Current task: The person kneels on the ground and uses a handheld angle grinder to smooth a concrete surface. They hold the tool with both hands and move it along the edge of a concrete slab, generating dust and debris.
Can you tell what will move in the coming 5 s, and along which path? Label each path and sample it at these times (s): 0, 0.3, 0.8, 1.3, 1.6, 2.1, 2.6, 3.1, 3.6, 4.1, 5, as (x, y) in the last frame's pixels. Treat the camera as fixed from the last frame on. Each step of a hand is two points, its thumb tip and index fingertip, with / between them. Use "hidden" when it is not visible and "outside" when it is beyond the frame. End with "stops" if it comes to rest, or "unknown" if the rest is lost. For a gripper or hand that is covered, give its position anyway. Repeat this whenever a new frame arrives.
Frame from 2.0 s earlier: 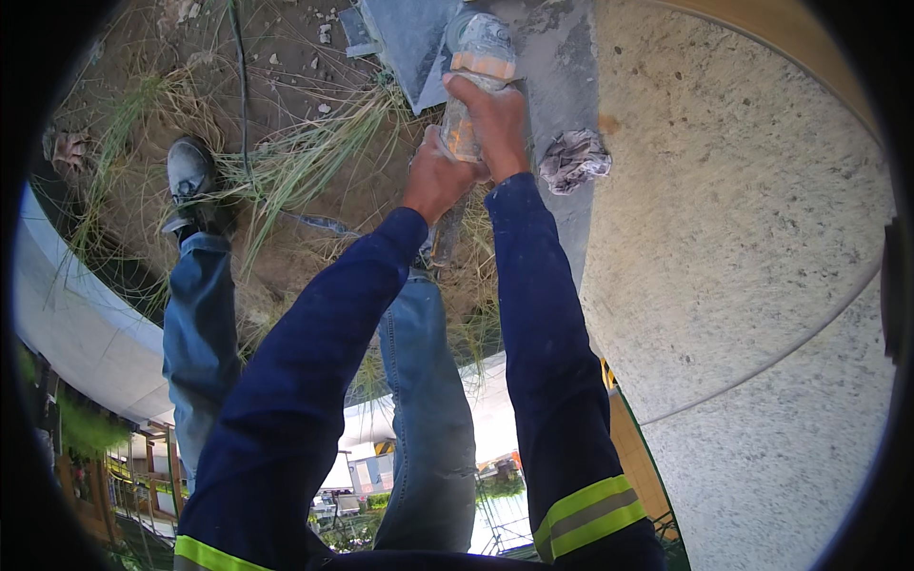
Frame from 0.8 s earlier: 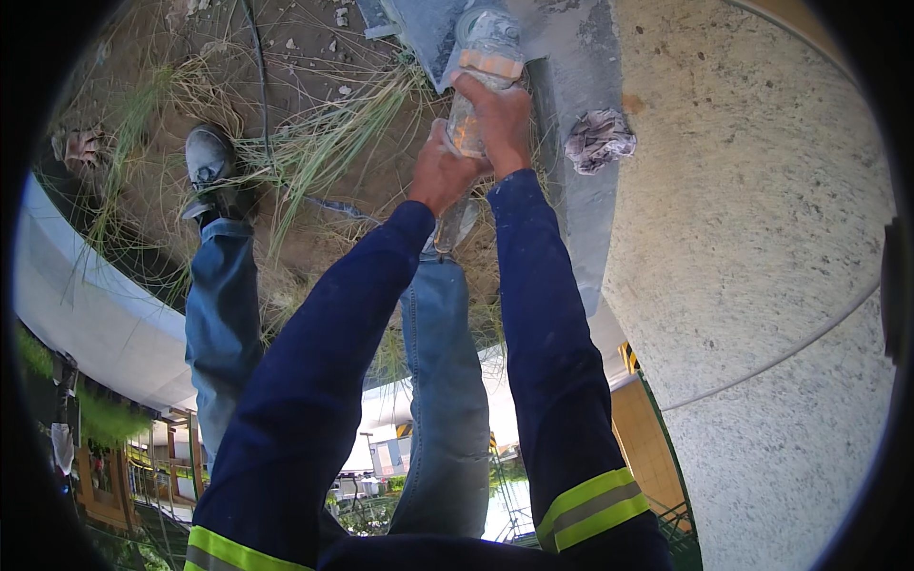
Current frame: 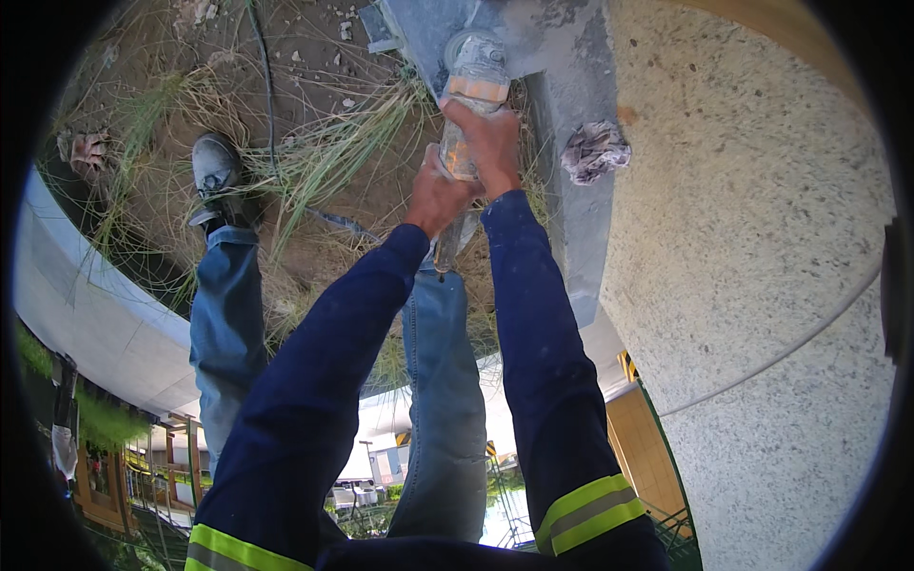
dusty orange angle grinder: (468, 114) (482, 110) (479, 104) (478, 105) (489, 89) (481, 108) (484, 106) (477, 107) (472, 116) (478, 124) (489, 109)
left hand: (487, 184)/(461, 150) (492, 179)/(468, 146) (492, 174)/(465, 141) (494, 173)/(464, 138) (496, 165)/(469, 130) (489, 180)/(461, 149) (491, 180)/(465, 146) (488, 178)/(462, 145) (489, 187)/(457, 155) (490, 191)/(459, 153) (498, 182)/(465, 145)
right hand: (448, 103)/(460, 98) (462, 97)/(471, 95) (455, 90)/(468, 90) (454, 92)/(466, 89) (467, 75)/(476, 71) (458, 94)/(467, 89) (461, 92)/(472, 90) (458, 93)/(467, 93) (453, 103)/(463, 103) (455, 110)/(468, 105) (469, 94)/(481, 90)

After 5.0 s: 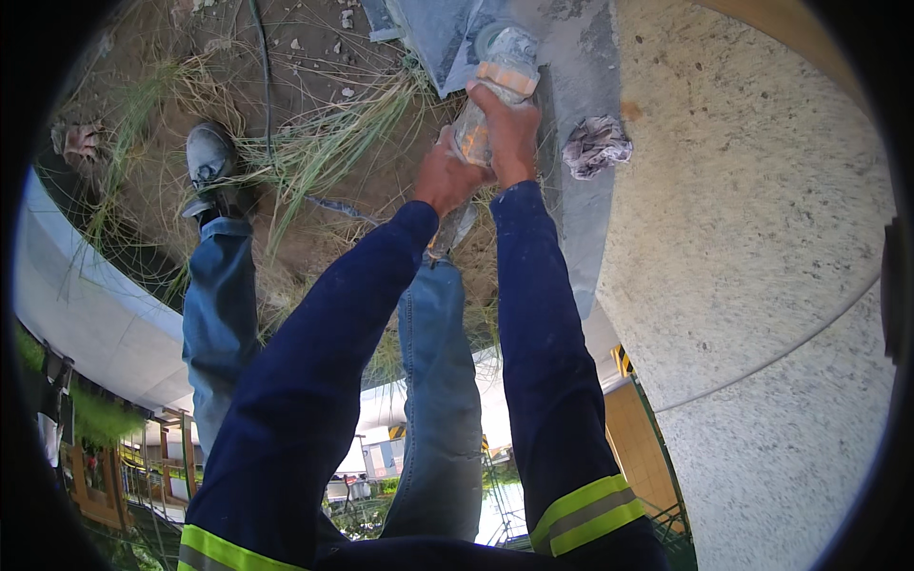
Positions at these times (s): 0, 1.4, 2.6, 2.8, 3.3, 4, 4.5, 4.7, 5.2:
dusty orange angle grinder: (491, 101) (487, 104) (465, 128) (481, 116) (486, 112) (461, 139) (462, 139) (471, 117) (467, 121)
left hand: (499, 175)/(465, 137) (489, 177)/(463, 141) (480, 196)/(455, 159) (482, 193)/(459, 157) (488, 185)/(463, 150) (388, 375)/(373, 329) (371, 339)/(363, 292) (366, 336)/(357, 293) (363, 336)/(356, 291)
right hand: (472, 85)/(483, 81) (468, 87)/(479, 82) (446, 115)/(460, 108) (458, 103)/(470, 98) (463, 99)/(474, 93) (446, 118)/(456, 110) (441, 116)/(454, 106) (454, 95)/(465, 88) (449, 101)/(459, 95)

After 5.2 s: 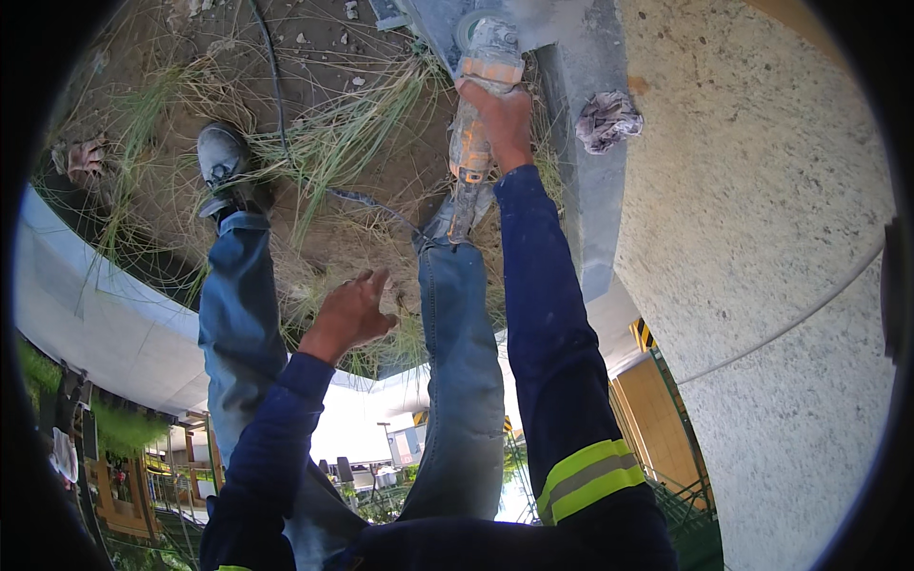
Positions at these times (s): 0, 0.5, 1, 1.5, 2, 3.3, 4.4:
dusty orange angle grinder: (481, 103) (485, 98) (492, 86) (491, 90) (484, 101) (487, 88) (488, 82)
right hand: (463, 84)/(471, 78) (464, 81)/(476, 72) (471, 66)/(482, 60) (470, 68)/(482, 62) (461, 82)/(481, 72) (468, 66)/(480, 60) (469, 60)/(485, 51)

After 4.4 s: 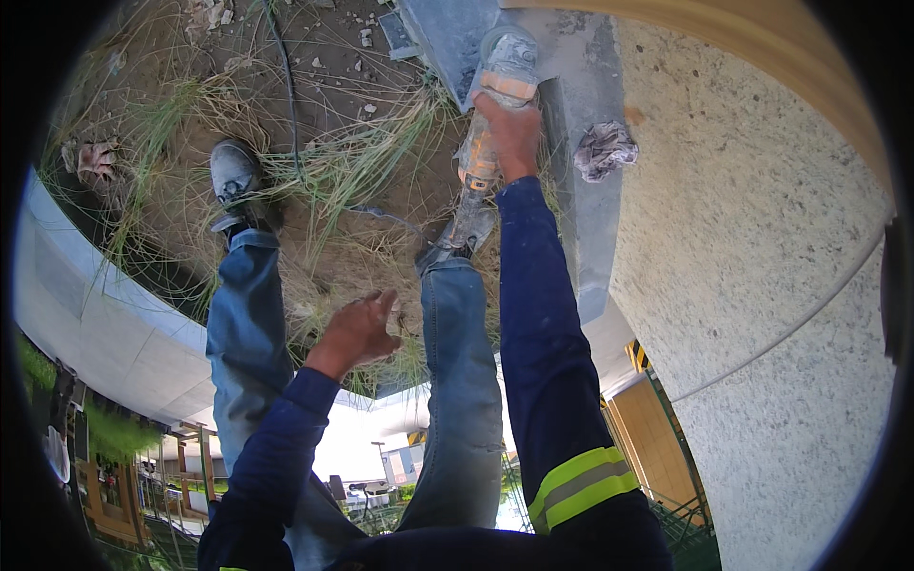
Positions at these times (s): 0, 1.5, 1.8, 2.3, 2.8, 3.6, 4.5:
dusty orange angle grinder: (494, 114) (498, 111) (495, 124) (416, 116) (403, 90) (421, 83) (426, 80)
left hand: (396, 343)/(390, 297) (395, 345)/(391, 305) (395, 340)/(390, 299) (401, 197)/(366, 151) (390, 167)/(367, 128) (409, 158)/(383, 123) (417, 155)/(389, 123)
right hand: (477, 93)/(491, 84) (479, 88)/(495, 78) (474, 105)/(486, 99) (401, 96)/(409, 93) (394, 65)/(399, 69) (410, 63)/(409, 63) (415, 58)/(416, 59)

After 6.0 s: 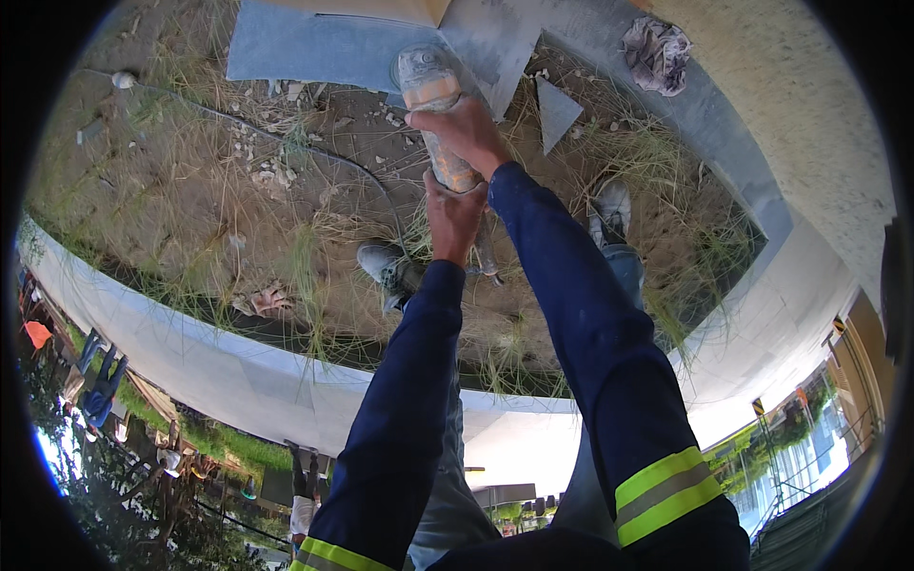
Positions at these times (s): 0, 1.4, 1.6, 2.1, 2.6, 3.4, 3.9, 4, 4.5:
dusty orange angle grinder: (441, 123) (462, 147) (460, 150) (449, 142) (451, 143) (452, 127) (451, 123) (448, 132) (447, 116)
left hand: (488, 178)/(454, 165) (507, 202)/(468, 191) (507, 203)/(471, 193) (500, 193)/(465, 183) (498, 197)/(460, 186) (499, 184)/(462, 176) (497, 181)/(459, 171) (498, 185)/(460, 175) (492, 172)/(455, 165)
right hand: (414, 120)/(425, 113) (435, 149)/(447, 141) (436, 152)/(450, 144) (422, 146)/(437, 139) (424, 146)/(439, 137) (425, 130)/(438, 121) (422, 127)/(435, 115) (422, 131)/(436, 120) (413, 119)/(426, 110)

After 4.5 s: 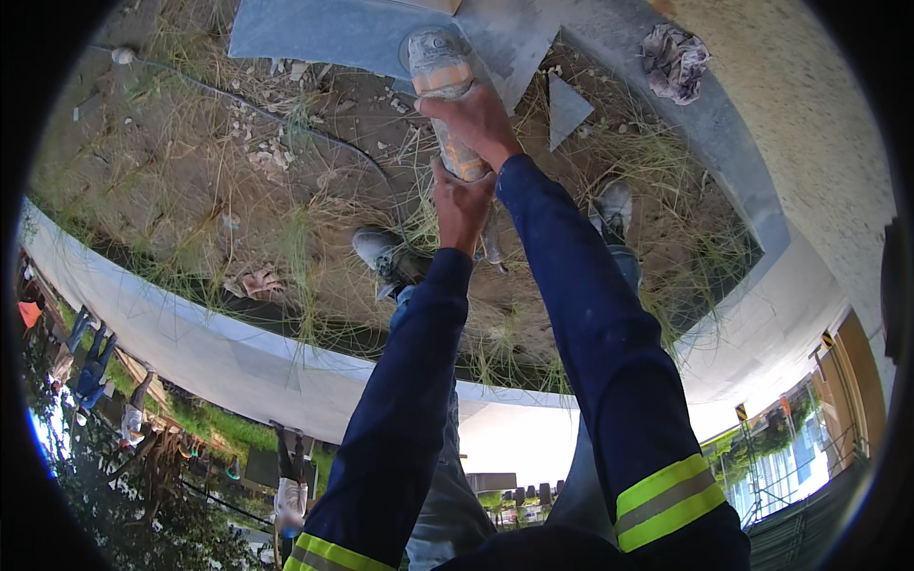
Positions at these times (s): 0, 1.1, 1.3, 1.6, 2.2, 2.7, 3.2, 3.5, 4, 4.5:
dusty orange angle grinder: (451, 106) (469, 131) (471, 155) (471, 134) (475, 147) (465, 137) (461, 138) (467, 123) (451, 124) (454, 115)
left hand: (494, 165)/(455, 155) (513, 196)/(473, 182) (512, 210)/(475, 197) (513, 195)/(476, 182) (512, 205)/(474, 192) (508, 200)/(470, 187) (506, 198)/(469, 184) (506, 186)/(469, 173) (501, 181)/(462, 170) (498, 176)/(463, 164)
right hand: (417, 106)/(430, 97) (443, 138)/(458, 129) (444, 154)/(455, 143) (442, 139)/(456, 129) (443, 146)/(455, 136) (441, 141)/(453, 131) (438, 142)/(451, 133) (437, 127)/(448, 117) (425, 126)/(440, 115) (425, 114)/(438, 107)

